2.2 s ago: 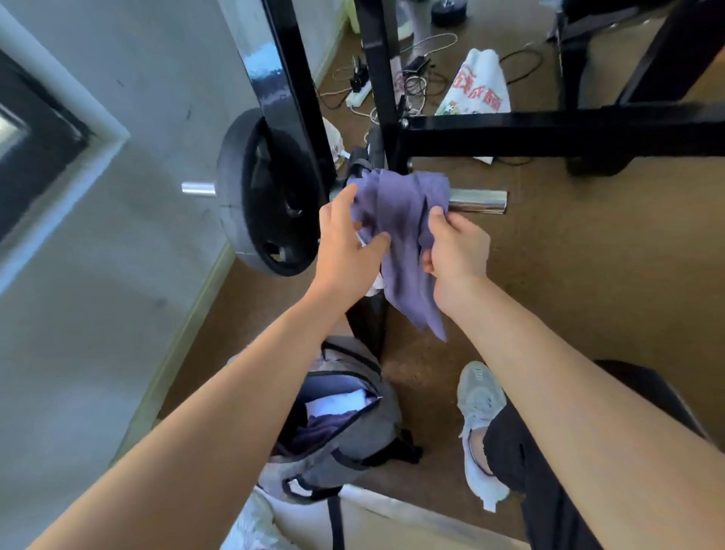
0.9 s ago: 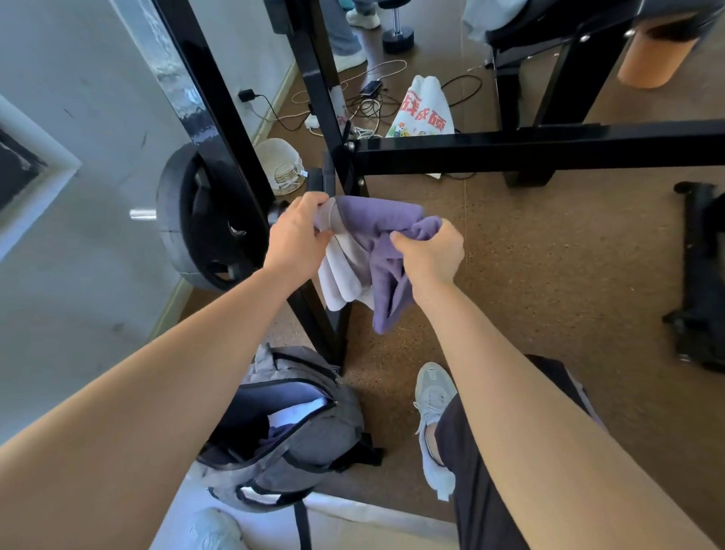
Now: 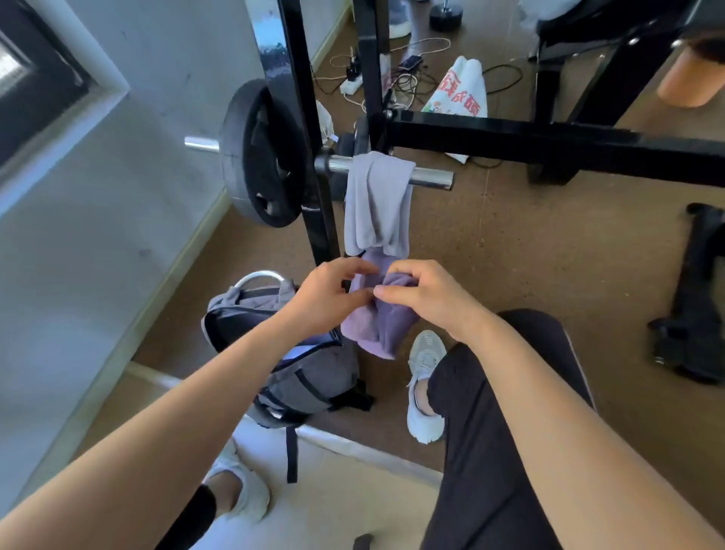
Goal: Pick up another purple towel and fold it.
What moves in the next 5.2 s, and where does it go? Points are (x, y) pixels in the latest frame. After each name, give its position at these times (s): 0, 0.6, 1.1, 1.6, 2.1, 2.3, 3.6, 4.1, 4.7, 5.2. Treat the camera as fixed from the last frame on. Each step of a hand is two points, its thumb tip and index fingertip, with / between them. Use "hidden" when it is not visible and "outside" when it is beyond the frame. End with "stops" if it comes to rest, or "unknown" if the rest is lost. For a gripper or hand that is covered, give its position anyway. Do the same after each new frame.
purple towel: (379, 312) (305, 541) (281, 518) (287, 485) (274, 438) (274, 426) (275, 502) (282, 509) (267, 532) (280, 524)
left hand: (369, 291)/(379, 271) (299, 503)/(293, 494) (263, 512)/(228, 518) (215, 475)/(191, 493) (138, 469)/(119, 481) (136, 459)/(120, 472) (265, 463)/(269, 458) (271, 462)/(281, 450) (263, 471)/(268, 456) (263, 491)/(266, 481)
right hand: (376, 290)/(390, 298) (298, 470)/(285, 474) (307, 466)/(323, 470) (338, 438)/(337, 438) (361, 358)/(375, 368) (372, 338)/(392, 361) (279, 489)/(265, 431) (284, 462)/(281, 414) (274, 486)/(246, 459) (285, 438)/(283, 434)

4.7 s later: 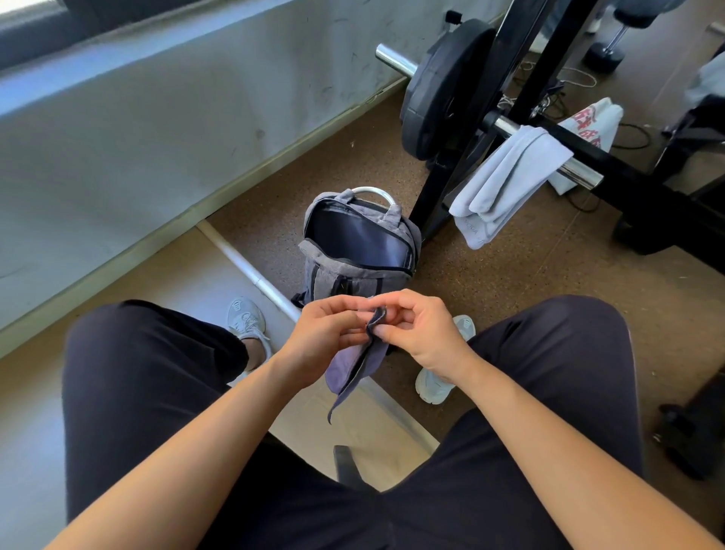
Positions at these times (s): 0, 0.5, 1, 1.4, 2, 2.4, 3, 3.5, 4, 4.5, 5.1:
purple towel: (357, 361) (372, 358) (403, 326) (401, 329) (404, 322) (413, 302) (367, 298) (394, 314) (405, 312) (411, 315) (404, 316)
left hand: (367, 320)/(375, 311) (363, 332)/(373, 324) (379, 337)/(377, 315) (390, 331)/(389, 323) (381, 331)/(361, 347) (357, 328)/(344, 337) (314, 297)/(302, 290) (356, 321)/(346, 303) (354, 329)/(359, 313) (347, 331)/(371, 317) (343, 330)/(317, 329)
right hand: (376, 331)/(366, 301) (402, 300)/(404, 295) (414, 288)/(418, 283) (417, 285)/(422, 280) (421, 275)/(427, 272) (477, 243)/(483, 243) (443, 274)/(439, 268) (455, 251)/(453, 262) (460, 249)/(457, 260) (462, 246)/(461, 253) (463, 250)/(461, 260)

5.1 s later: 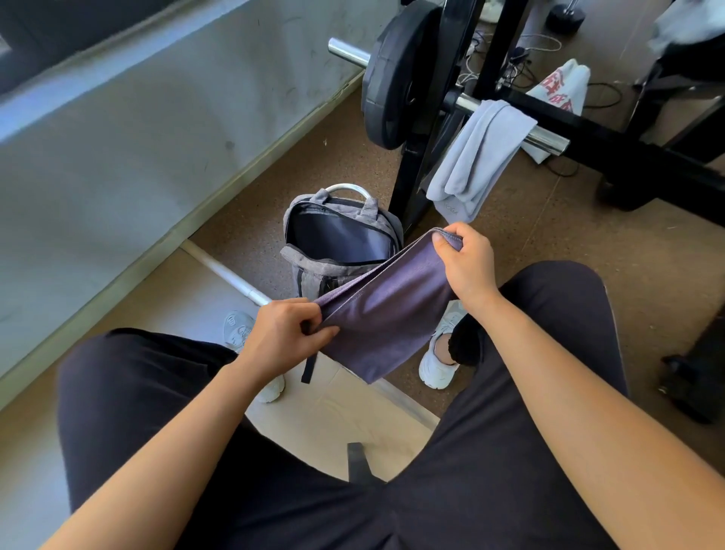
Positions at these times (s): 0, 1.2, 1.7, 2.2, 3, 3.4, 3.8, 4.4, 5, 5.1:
purple towel: (387, 308) (352, 296) (348, 310) (348, 310) (349, 317) (350, 334) (367, 312) (392, 301) (405, 286) (407, 284)
left hand: (330, 331)/(303, 333) (258, 284)/(269, 266) (275, 290)/(275, 286) (296, 276)/(294, 302) (348, 295)/(336, 312) (346, 305)/(357, 305) (337, 321)/(357, 317) (350, 333)/(353, 344) (389, 332)/(380, 327) (381, 332)/(374, 336)
right hand: (437, 234)/(438, 244) (422, 270)/(426, 286) (421, 254)/(447, 275) (402, 273)/(408, 292) (352, 310)/(348, 241) (359, 306)/(365, 298) (389, 279)/(393, 274) (419, 266)/(422, 255) (432, 250)/(437, 243) (437, 249)/(443, 240)

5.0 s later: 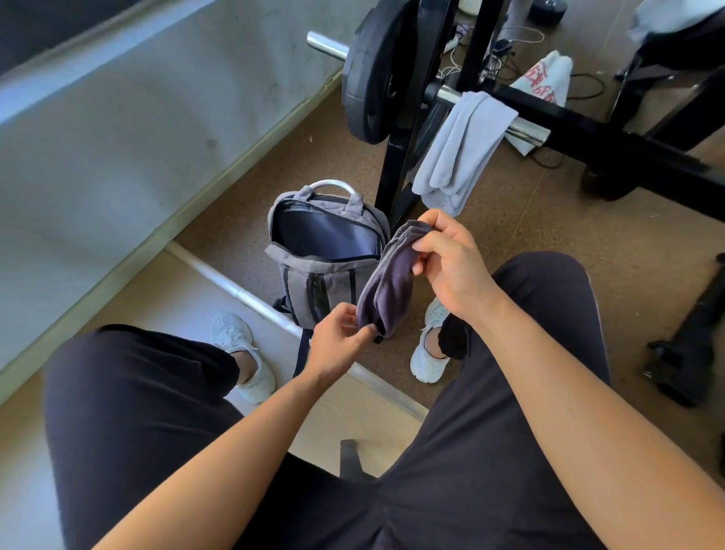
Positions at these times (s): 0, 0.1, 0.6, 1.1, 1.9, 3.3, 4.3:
purple towel: (390, 281) (392, 279) (387, 282) (412, 278) (370, 272) (343, 297) (337, 272)
left hand: (375, 328)/(367, 323) (368, 328)/(361, 333) (341, 347)/(330, 348) (386, 356)/(371, 332) (290, 309)/(277, 315) (334, 283)/(332, 280) (319, 275)/(329, 272)
right hand: (414, 244)/(419, 236) (419, 242)/(425, 234) (431, 236)/(436, 228) (456, 237)/(468, 230) (448, 221)/(456, 222) (354, 271)/(361, 277) (369, 286)/(360, 256)

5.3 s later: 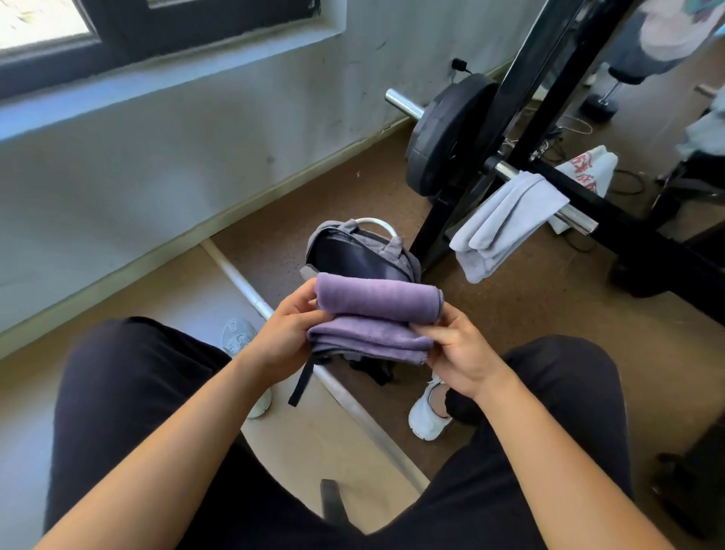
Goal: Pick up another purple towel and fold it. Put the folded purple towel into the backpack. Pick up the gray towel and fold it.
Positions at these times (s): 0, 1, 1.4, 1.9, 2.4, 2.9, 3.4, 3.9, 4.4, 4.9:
purple towel: (374, 318) (366, 327) (365, 271) (358, 303) (352, 300) (360, 295) (370, 296) stops
light gray towel: (506, 223) (506, 223) (506, 223) (506, 223) (506, 223) (506, 223) (506, 223) (506, 220) (505, 222) (488, 242)
left hand: (336, 321)/(350, 298) (350, 331)/(361, 293) (350, 267)/(357, 252) (339, 299)/(357, 256) (346, 305)/(360, 250) (352, 294)/(361, 250) (372, 260)/(374, 253) (486, 222)/(493, 218) (499, 215)/(495, 215) (462, 258)/(469, 267)
right hand: (409, 328)/(398, 303) (383, 343)/(376, 300) (388, 268)/(379, 254) (380, 300)/(370, 290) (364, 309)/(368, 291) (351, 314)/(354, 301) (430, 248)/(425, 247) (537, 199)/(537, 200) (516, 227)/(515, 220) (498, 255)/(506, 226)

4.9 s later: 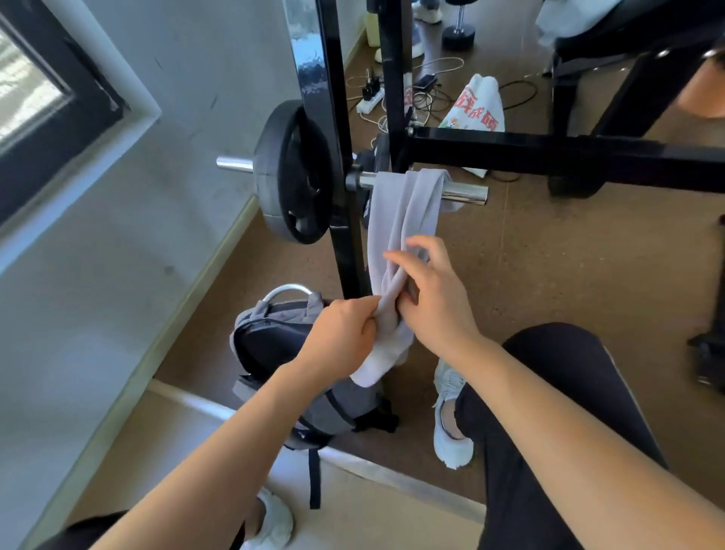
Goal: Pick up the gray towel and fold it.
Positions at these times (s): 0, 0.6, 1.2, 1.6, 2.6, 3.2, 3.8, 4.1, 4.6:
light gray towel: (397, 261) (346, 477) (297, 453) (309, 440) (352, 505) (323, 466) (339, 460) (346, 496) (333, 487)
left hand: (365, 315)/(371, 329) (247, 485)/(275, 455) (160, 534)/(176, 540) (116, 531)/(121, 522) (270, 541)/(288, 540) (265, 489)/(279, 487) (279, 492)/(290, 476) (287, 482)/(300, 466) (295, 503)/(303, 481)
right hand: (401, 288)/(390, 254) (352, 429)/(337, 428) (375, 446)/(369, 454) (412, 383)/(401, 400) (330, 484)/(327, 492) (328, 451)/(307, 444) (298, 494)/(306, 483) (300, 476)/(317, 475) (306, 517)/(273, 461)

